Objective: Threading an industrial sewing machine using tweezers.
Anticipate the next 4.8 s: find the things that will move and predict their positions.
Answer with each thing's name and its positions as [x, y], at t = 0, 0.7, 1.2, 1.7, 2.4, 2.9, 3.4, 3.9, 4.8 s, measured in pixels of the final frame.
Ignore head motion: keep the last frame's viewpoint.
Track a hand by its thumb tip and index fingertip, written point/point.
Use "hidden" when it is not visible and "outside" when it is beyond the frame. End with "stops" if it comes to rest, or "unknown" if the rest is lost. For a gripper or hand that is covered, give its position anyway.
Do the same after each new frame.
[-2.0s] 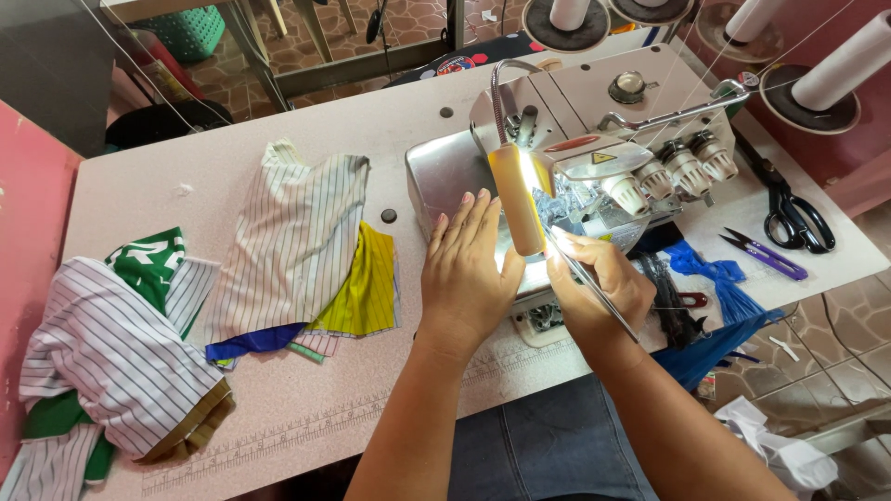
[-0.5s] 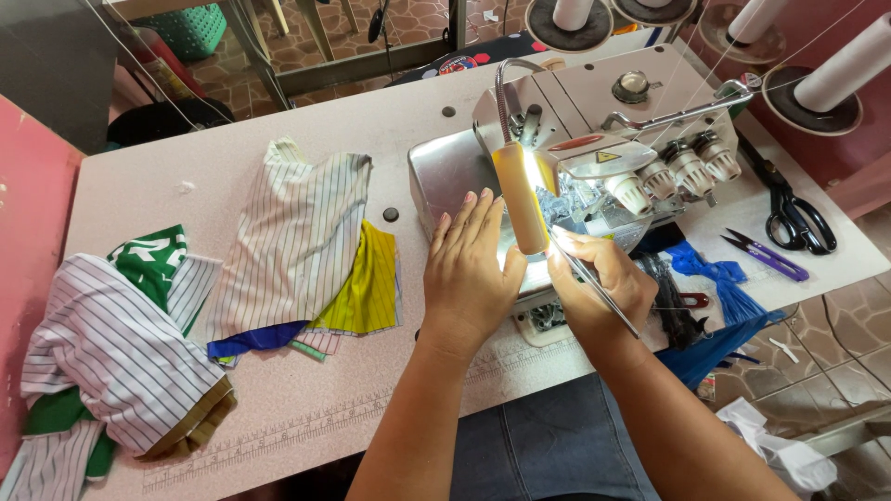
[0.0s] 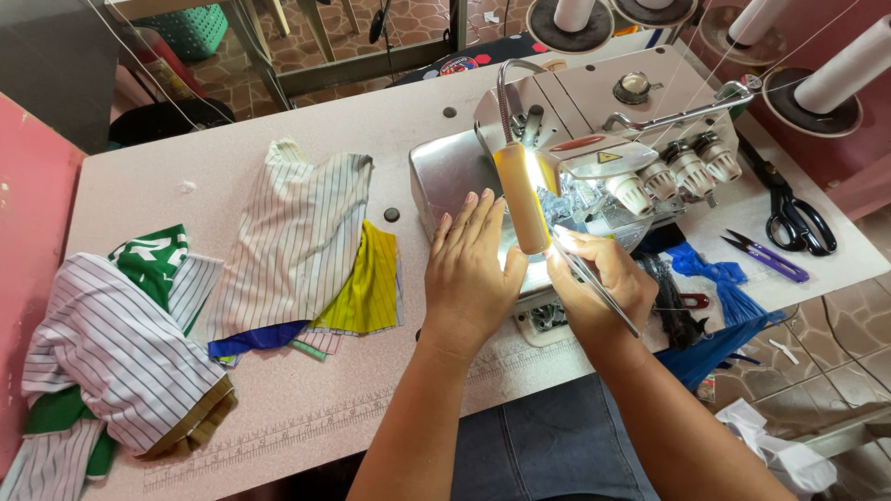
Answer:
metal tweezers: [594, 285] [604, 315] [597, 333] [598, 330] [614, 285] [601, 285] [599, 284] stops
left hand: [512, 253]/[499, 202] [495, 228]/[496, 219] [513, 249]/[523, 271] [508, 249]/[516, 271] [506, 235]/[501, 202] [513, 250]/[507, 206] stops
right hand: [560, 246]/[570, 257] [542, 272]/[560, 278] [527, 293]/[547, 295] [526, 292]/[547, 290] [576, 252]/[589, 257] [565, 250]/[576, 259] [563, 247]/[574, 259] stops

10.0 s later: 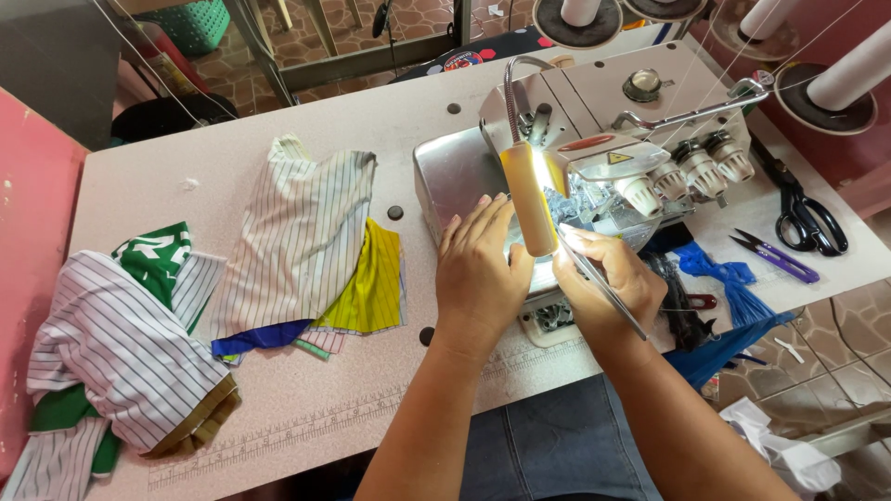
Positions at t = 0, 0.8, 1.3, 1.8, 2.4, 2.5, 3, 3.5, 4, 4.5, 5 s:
metal tweezers: [601, 283] [666, 311] [876, 302] [781, 271] [689, 360] [695, 342] [677, 320] [779, 252] [757, 277] [718, 322] [554, 286]
purple thread snips: [780, 257] [780, 257] [780, 257] [775, 243] [683, 354] [643, 351] [617, 330] [764, 248] [763, 256] stops
left hand: [511, 253]/[512, 206] [558, 277]/[532, 242] [579, 328]/[585, 320] [574, 334]/[577, 323] [578, 331]/[583, 315] [580, 329]/[584, 316] [585, 331]/[591, 319] [381, 349]/[386, 336] [370, 346]/[374, 337] [426, 337]/[428, 318] [402, 349]/[408, 329]
right hand: [566, 245]/[576, 258] [602, 276]/[627, 279] [837, 285]/[831, 265] [772, 273]/[785, 252] [700, 339]/[663, 345] [661, 354]/[621, 364] [632, 337]/[610, 354] [758, 251]/[794, 261] [879, 264]/[822, 262] [634, 325]/[631, 294] [514, 299]/[503, 272]

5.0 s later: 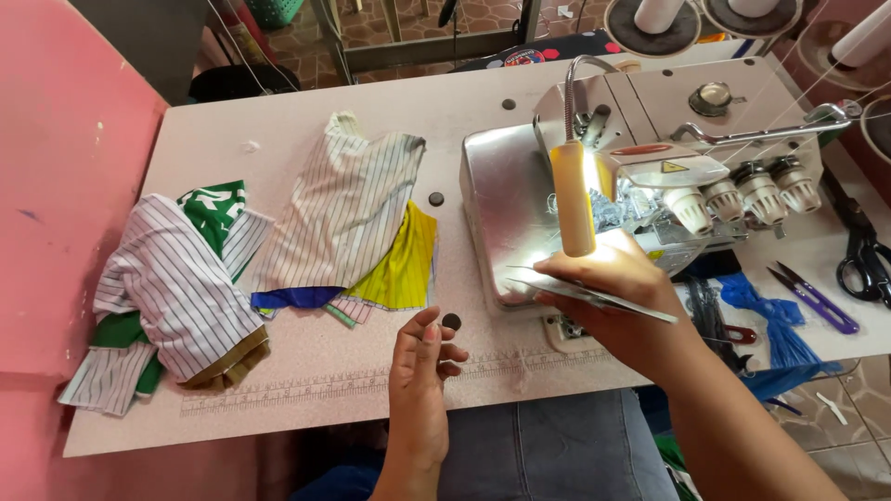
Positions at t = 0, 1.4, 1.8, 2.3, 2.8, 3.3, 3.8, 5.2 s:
metal tweezers: [592, 294] [695, 350] [683, 350] [670, 372] [661, 397] [661, 391] [657, 374] [684, 367]
white sewing thread: hidden [534, 309] [526, 314] [540, 305] [535, 309] [537, 308] [540, 305] [555, 305]
left hand: [430, 332]/[438, 314] [481, 309]/[490, 297] [463, 307]/[480, 299] [525, 323]/[541, 313] [541, 328]/[563, 322] [544, 329]/[568, 323] [532, 320]/[557, 319] [474, 283]/[494, 278]
right hand: [549, 300]/[542, 272] [609, 340]/[614, 322] [602, 348]/[606, 325] [615, 379]/[622, 353] [587, 385]/[604, 369] [589, 378]/[605, 362] [601, 373]/[620, 362] [615, 344]/[639, 343]

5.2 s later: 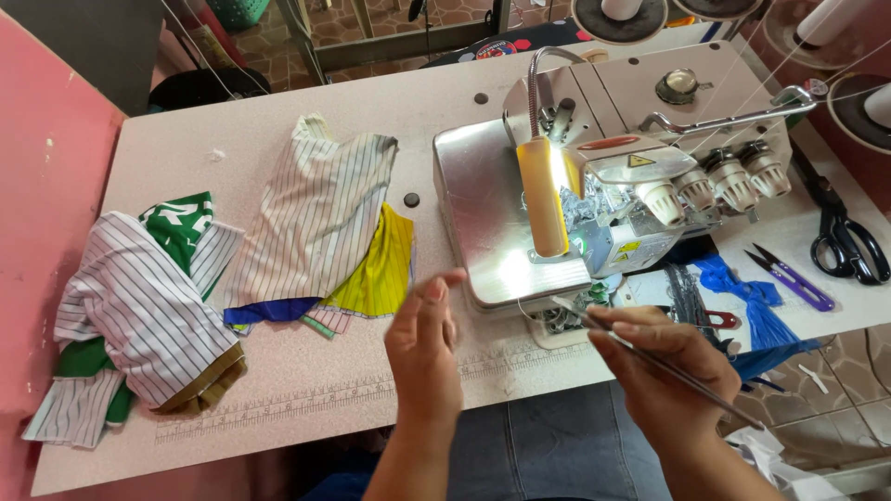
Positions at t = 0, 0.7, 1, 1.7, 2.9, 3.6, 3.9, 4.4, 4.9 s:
metal tweezers: [657, 362] [627, 293] [620, 293] [615, 292] [611, 293] [615, 294] [615, 293] [614, 294] [536, 384]
left hand: [444, 288]/[465, 281] [532, 256]/[525, 200] [532, 256]/[524, 200] unknown
right hand: [589, 342]/[612, 340] [581, 253]/[598, 257] [580, 250]/[593, 257] [576, 245]/[587, 257] [569, 247]/[580, 258] [573, 247]/[585, 260] [574, 247]/[586, 260] [573, 252]/[587, 261] [516, 375]/[530, 344]

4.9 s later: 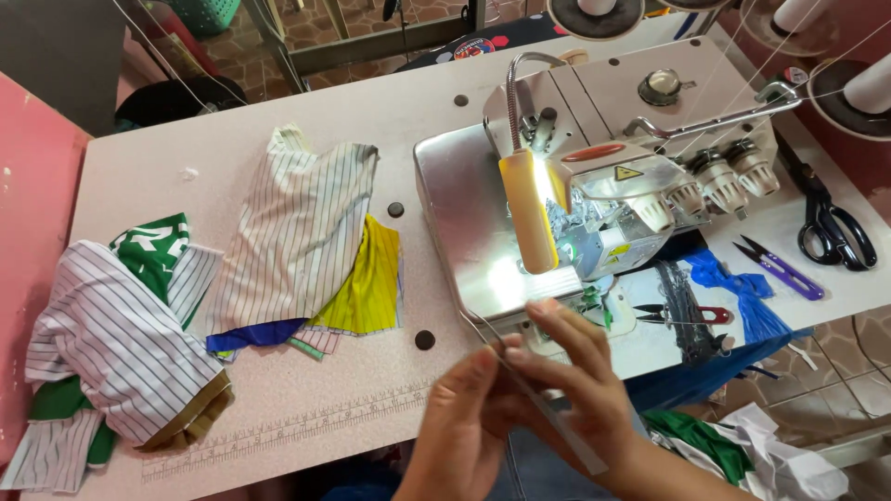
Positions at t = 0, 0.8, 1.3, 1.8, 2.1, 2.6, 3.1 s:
metal tweezers: [536, 397] [441, 227] [457, 219] [460, 219] [436, 219] [331, 226] [537, 381]
white sewing thread: hidden [547, 342] [548, 342] [548, 341] [506, 216] [461, 207] [471, 212]
left hand: [488, 357]/[518, 342] [470, 222]/[491, 206] [482, 211]/[495, 221] [469, 212]/[490, 232] [457, 217]/[469, 207] [345, 231]/[355, 208] [528, 384]/[516, 362]
right hand: [514, 389]/[527, 357] [565, 342]/[569, 327] [564, 342]/[563, 329] [562, 341]/[559, 332] [561, 341]/[558, 331] [563, 343]/[559, 334] [575, 417]/[554, 379]

